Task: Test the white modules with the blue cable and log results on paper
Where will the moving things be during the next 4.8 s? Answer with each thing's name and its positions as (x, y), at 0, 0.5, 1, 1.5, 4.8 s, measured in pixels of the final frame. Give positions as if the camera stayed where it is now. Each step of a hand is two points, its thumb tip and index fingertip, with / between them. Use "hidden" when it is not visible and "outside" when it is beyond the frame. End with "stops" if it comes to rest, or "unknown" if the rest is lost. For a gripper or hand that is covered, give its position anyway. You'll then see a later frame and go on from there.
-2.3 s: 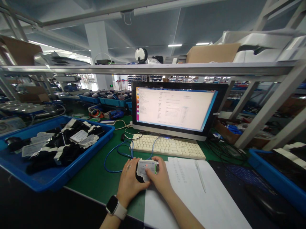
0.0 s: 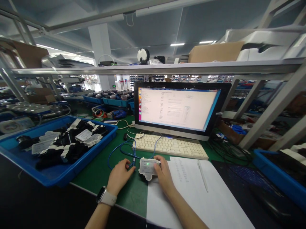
blue cable: (123, 153) (126, 145) (126, 142) (125, 149) (123, 150)
left hand: (133, 165)/(131, 165) (136, 157)/(135, 153) (143, 161)/(142, 156) (141, 167)/(144, 162) (141, 168)/(144, 161)
right hand: (156, 163)/(154, 159) (155, 162)/(154, 159) (155, 162)/(154, 159) (171, 160)/(171, 150) unknown

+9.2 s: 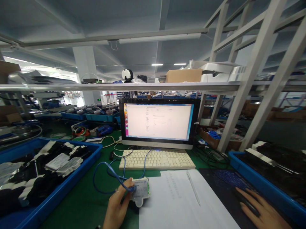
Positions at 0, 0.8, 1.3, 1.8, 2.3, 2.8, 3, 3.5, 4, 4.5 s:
white pen: (194, 189) (194, 189) (192, 183) (193, 188) (197, 198) (197, 198) (198, 198) (198, 197) (203, 196) (204, 192)
left hand: (130, 193)/(133, 184) (128, 193)/(130, 184) (121, 187)/(120, 181) (124, 189)/(124, 185) stops
right hand: (243, 202)/(236, 189) (243, 201)/(239, 188) (193, 190)/(202, 196) (179, 191)/(179, 193) (179, 197)/(185, 204) (179, 197)/(185, 204) (180, 198)/(186, 204) (180, 198)/(187, 204) (180, 188)/(185, 194) (184, 187)/(187, 192)

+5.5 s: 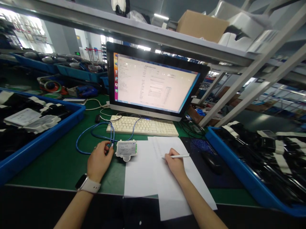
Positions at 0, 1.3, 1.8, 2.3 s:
white pen: (177, 156) (177, 156) (177, 156) (183, 151)
right hand: (167, 156)/(170, 160) (167, 156)/(171, 161) (168, 156)/(172, 160) (176, 146)/(182, 156)

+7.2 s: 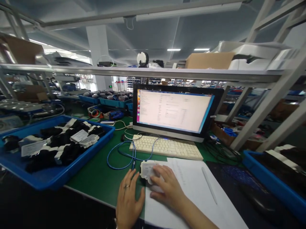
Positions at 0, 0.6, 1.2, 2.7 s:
right hand: (152, 189)/(150, 178) (150, 172)/(151, 163) stops

